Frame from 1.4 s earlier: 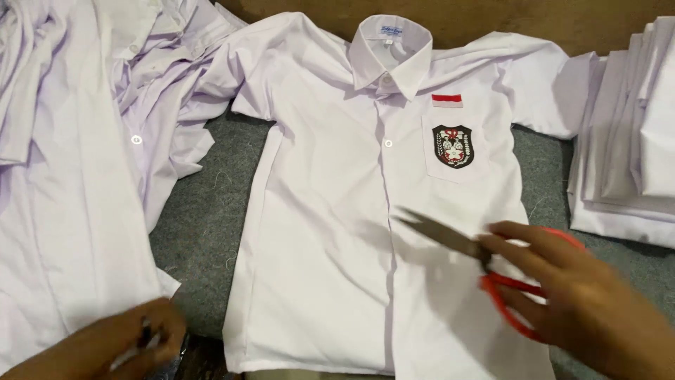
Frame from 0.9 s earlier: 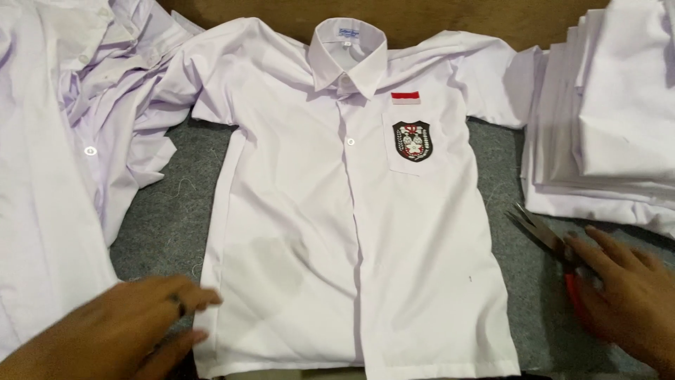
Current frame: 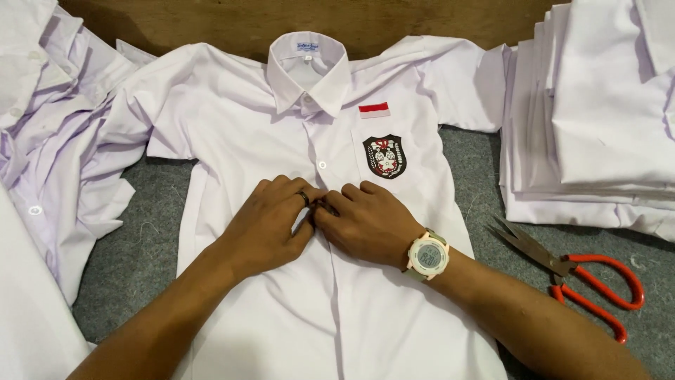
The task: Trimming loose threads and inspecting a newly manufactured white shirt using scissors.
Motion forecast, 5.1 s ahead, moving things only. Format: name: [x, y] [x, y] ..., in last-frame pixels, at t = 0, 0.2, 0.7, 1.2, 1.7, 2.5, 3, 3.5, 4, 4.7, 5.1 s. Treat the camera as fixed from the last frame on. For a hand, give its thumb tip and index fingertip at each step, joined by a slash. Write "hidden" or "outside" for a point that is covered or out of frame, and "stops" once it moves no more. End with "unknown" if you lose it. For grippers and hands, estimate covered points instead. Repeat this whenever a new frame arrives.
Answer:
left hand: [311, 218]/[312, 220] [318, 224]/[314, 217] [318, 228]/[320, 213] [325, 231]/[327, 225] [322, 225]/[328, 219] [323, 228]/[322, 215] [324, 223]/[333, 212] [317, 224]/[328, 222] [321, 223]/[324, 217] [321, 218]/[315, 203] [323, 213]/[320, 205]
right hand: [323, 226]/[324, 213] [328, 223]/[337, 213] [334, 211]/[344, 207] [341, 222]/[347, 225] [337, 220]/[342, 222] [339, 218]/[340, 224] [337, 225]/[337, 222] [338, 227]/[338, 221] [338, 221]/[332, 214] [336, 221]/[332, 212] [338, 221]/[333, 208]

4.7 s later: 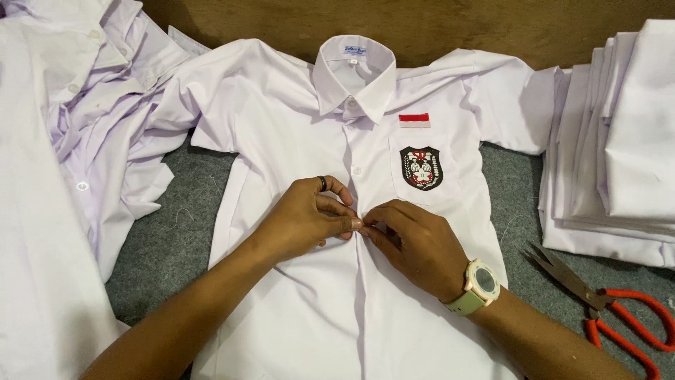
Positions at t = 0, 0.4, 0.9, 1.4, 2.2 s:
right hand: [371, 229]/[369, 220] [374, 230]/[371, 216] [371, 227]/[370, 216] [372, 228]/[370, 219] [372, 243]/[371, 233]

